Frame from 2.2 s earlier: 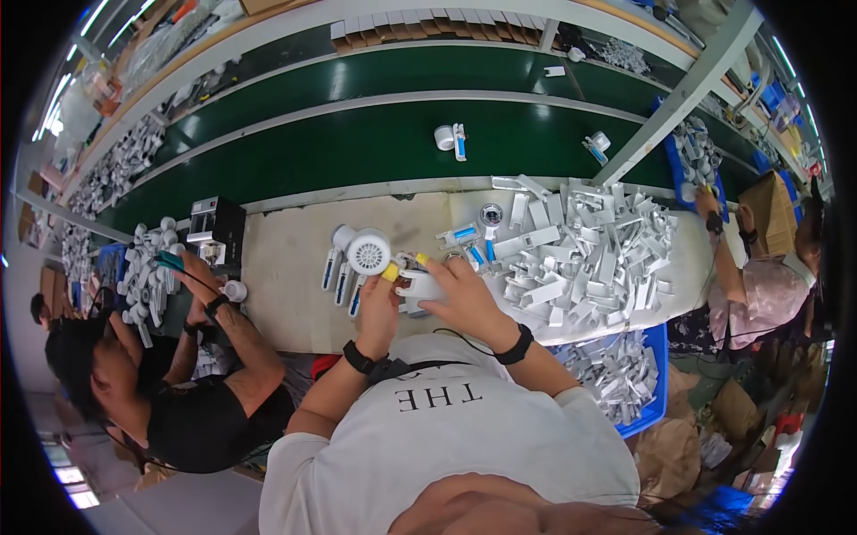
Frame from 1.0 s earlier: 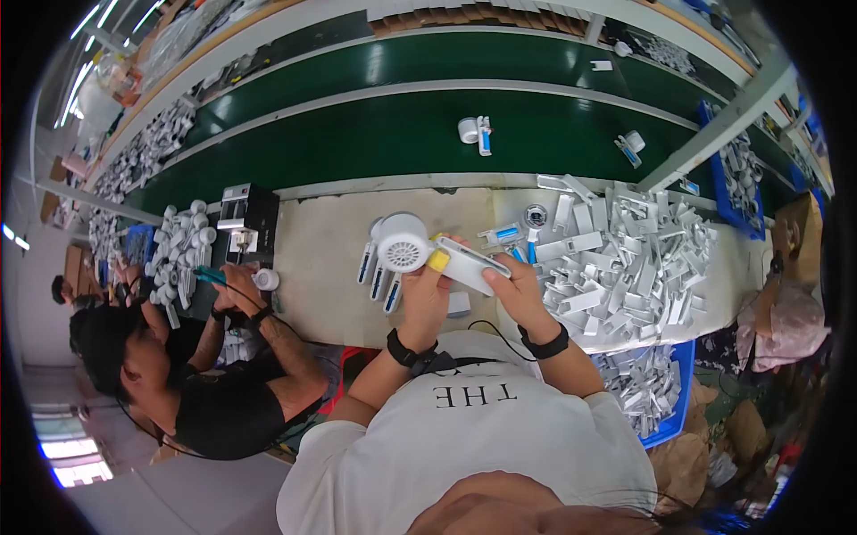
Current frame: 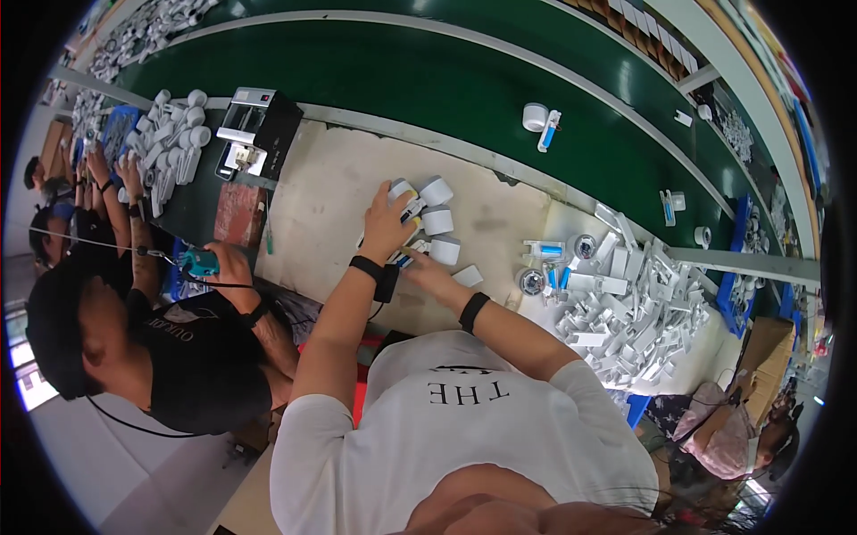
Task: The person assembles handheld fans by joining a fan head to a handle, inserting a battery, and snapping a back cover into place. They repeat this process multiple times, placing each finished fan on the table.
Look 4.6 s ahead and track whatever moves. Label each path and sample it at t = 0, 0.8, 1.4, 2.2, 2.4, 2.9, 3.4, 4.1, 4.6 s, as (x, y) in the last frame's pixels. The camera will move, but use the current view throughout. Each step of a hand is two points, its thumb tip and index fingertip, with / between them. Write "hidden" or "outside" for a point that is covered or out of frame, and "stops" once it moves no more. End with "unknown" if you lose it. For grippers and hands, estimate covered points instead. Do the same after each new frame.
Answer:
white handheld fan: (398, 195) (315, 164) (258, 207) hidden hidden hidden hidden hidden hidden
white handheld fan: (423, 199) (345, 154) stops
white handheld fan: (427, 227) (350, 180) stops
white handheld fan: (431, 250) (362, 200) stops
white handheld fan with blue battery: (541, 123) (541, 123) (484, 187) (515, 295) (551, 311) (555, 318) (524, 326) (457, 258) (494, 259)
left hand: (409, 221)/(408, 192) (330, 188)/(313, 166) (456, 184)/(476, 186) (539, 302)/(544, 300) (551, 327)/(551, 322) (538, 345)/(539, 335) (511, 364)/(511, 349) (471, 279)/(487, 270) (508, 277)/(520, 269)
right hand: (404, 272)/(403, 249) (432, 151)/(443, 129) (507, 206)/(512, 189) (544, 337)/(553, 287) (585, 358)/(618, 309) (576, 363)/(615, 332) (547, 353)/(550, 318) (586, 330)/(603, 313) (582, 336)/(594, 321)

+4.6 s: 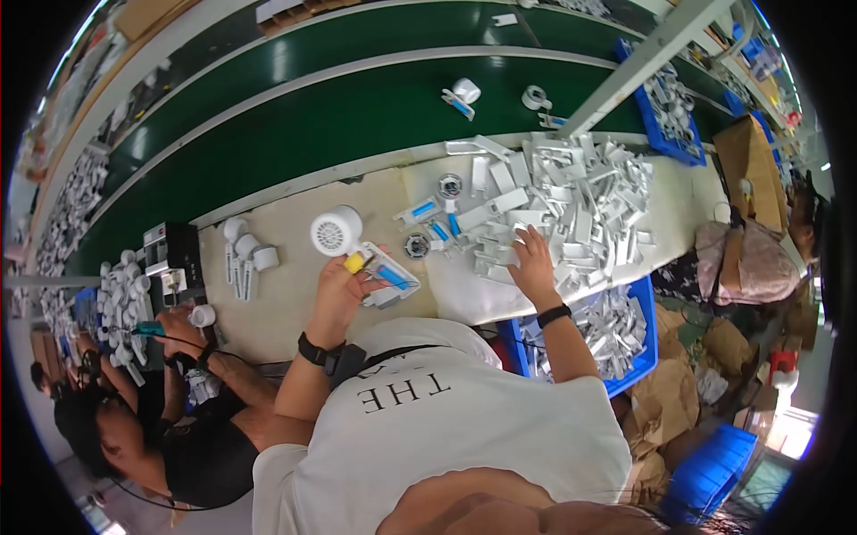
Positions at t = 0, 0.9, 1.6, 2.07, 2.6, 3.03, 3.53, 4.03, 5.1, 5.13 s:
white handheld fan with blue battery: (358, 251) (358, 281) (348, 271) (361, 242) (366, 221) (359, 224) (365, 236) (324, 244) (337, 232) (338, 233)
white plastic handle cover: (520, 241) (397, 300) (367, 264) (366, 234) (367, 222) (363, 220) (388, 249) (360, 262) (366, 269) (366, 269)
left hand: (352, 258)/(368, 245) (370, 277)/(375, 256) (347, 267)/(347, 251) (353, 232)/(373, 216) (366, 211)/(367, 194) (343, 216)/(356, 189) (360, 233)/(371, 223) (330, 245)/(338, 235) (343, 238)/(357, 231) (343, 236)/(357, 229)
right hand: (511, 265)/(510, 244) (408, 320)/(391, 288) (388, 300)/(384, 250) (387, 262)/(391, 227) (390, 247)/(415, 210) (405, 240)/(393, 238) (400, 269)/(403, 273) (376, 287)/(380, 271) (379, 269)/(378, 257) (381, 268)/(381, 257)

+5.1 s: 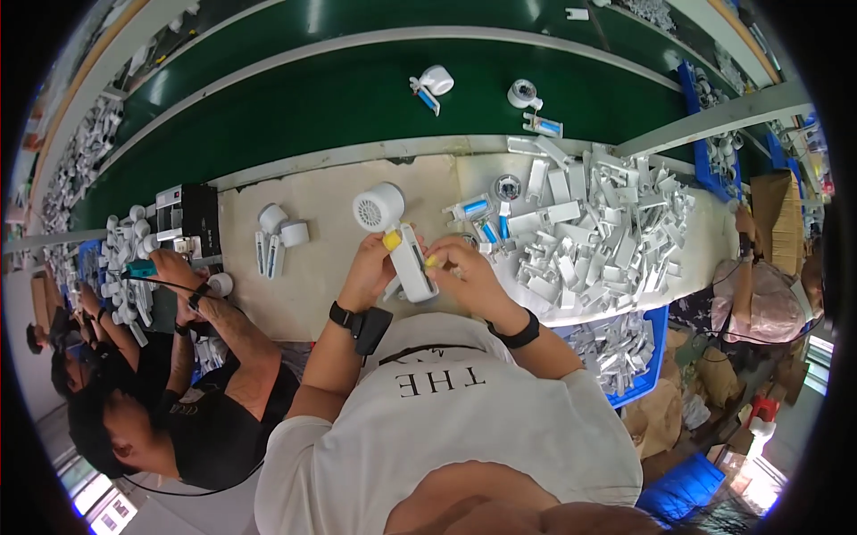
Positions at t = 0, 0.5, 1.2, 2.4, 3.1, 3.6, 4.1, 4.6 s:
white handheld fan with blue battery: (394, 233) (319, 230) (316, 243) stops
white handheld fan with blue battery: (431, 87) (431, 87) (380, 180) (496, 329) (489, 325) (469, 325) (421, 281) (430, 280)
white plastic handle cover: (411, 266) hidden hidden (317, 269) stops
left hand: (395, 232)/(410, 225) (325, 247)/(311, 239) (345, 188)/(372, 190) (467, 307)/(473, 300) (459, 322)/(460, 307) (453, 335)/(450, 324) (407, 281)/(422, 271) (427, 279)/(438, 267)
right hand: (435, 276)/(435, 263) (449, 141)/(455, 131) (386, 191)/(381, 192) (519, 326)/(541, 270) (520, 317)/(518, 285) (480, 325)/(469, 295) (530, 293)/(537, 275) (533, 278)/(535, 264)

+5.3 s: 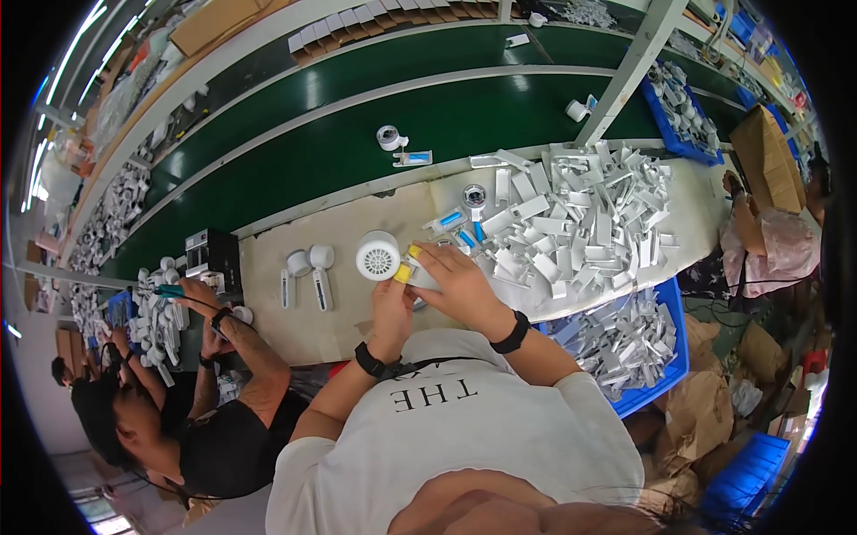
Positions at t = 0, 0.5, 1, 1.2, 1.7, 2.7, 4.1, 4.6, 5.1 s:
white handheld fan with blue battery: (395, 265) (379, 257) (382, 239) (377, 257) (345, 282) (337, 280) stops
white handheld fan with blue battery: (400, 146) (400, 146) (400, 146) (400, 146) (370, 159) (422, 300) (447, 306) (409, 271) (407, 259)
white plastic handle cover: (423, 277) (416, 267) (417, 256) (400, 275) (377, 283) (333, 299) stops
white plastic handle cover: hidden hidden hidden hidden hidden hidden hidden (542, 264) (472, 271)
left hand: (399, 270)/(408, 260) (383, 261)/(388, 246) (383, 239)/(392, 228) (376, 254)/(382, 253) (343, 276)/(331, 269) (414, 273)/(433, 273) (436, 327)/(438, 320) (400, 279)/(413, 272) (406, 267)/(416, 256)
right hand: (422, 288)/(421, 251) (435, 282)/(436, 267) (424, 270)/(435, 275) (411, 283)/(426, 287) (389, 188)/(393, 172) (458, 319)/(450, 265) (455, 317)/(443, 286) (541, 275)/(543, 252) (462, 287)/(464, 254)

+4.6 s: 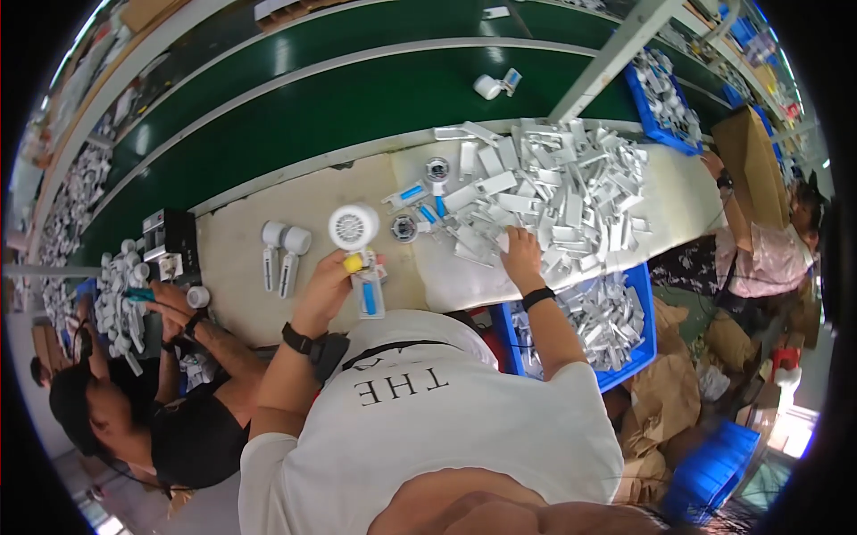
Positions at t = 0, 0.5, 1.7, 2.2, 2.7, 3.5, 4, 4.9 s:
white handheld fan with blue battery: (359, 254) (357, 240) (354, 274) (336, 260) (345, 261) (326, 238) (306, 260) (267, 264)
white handheld fan with blue battery: (497, 84) (497, 84) (497, 84) (497, 84) (497, 84) (497, 84) (497, 84) (364, 117)
white plastic handle cover: (506, 241) (431, 249) (413, 280) (389, 282) (380, 261) (375, 251) (327, 265) (264, 284)
left hand: (355, 259)/(369, 250) (361, 246)/(372, 233) (369, 271)/(368, 245) (353, 260)/(355, 237) (354, 261)/(365, 246) (331, 237)/(346, 222) (308, 277)/(301, 269) (332, 221)/(310, 193)
right hand: (505, 252)/(508, 228) (420, 267)/(423, 231) (398, 310)/(405, 264) (387, 311)/(381, 275) (378, 278)/(369, 244) (386, 266)/(390, 269) (437, 182)/(437, 177) (385, 117)/(385, 113)

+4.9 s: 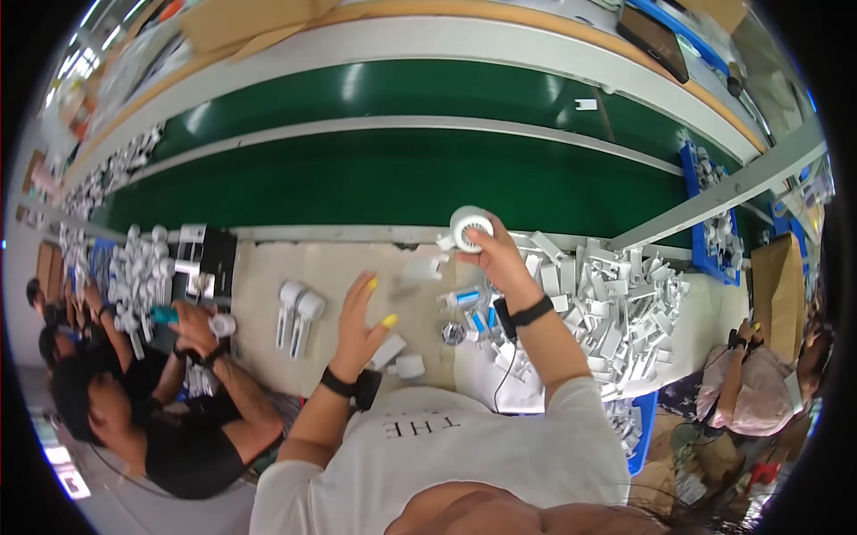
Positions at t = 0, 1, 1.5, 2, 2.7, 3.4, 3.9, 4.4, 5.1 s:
white handheld fan with blue battery: (458, 238) (421, 444) (437, 429) (443, 422) (443, 435) (426, 460) (425, 469) (421, 464) (428, 468)
white plastic handle cover: hidden hidden hidden hidden (540, 330) (459, 396) (447, 414) (465, 386) (430, 375)
left hand: (389, 315)/(374, 282) (436, 390)/(440, 382) (430, 407)/(431, 386) (408, 369)/(423, 365) (420, 360)/(431, 349) (420, 373)/(428, 353) (424, 381)/(427, 361) (408, 362)/(419, 346) (418, 374)/(416, 354)
right hand: (471, 227)/(469, 212) (478, 396)/(480, 328) (447, 396)/(450, 351) (519, 351)/(518, 333) (534, 340)/(542, 318) (447, 403)/(449, 393) (447, 409)/(446, 401) (448, 396)/(478, 357) (415, 391)/(436, 337)

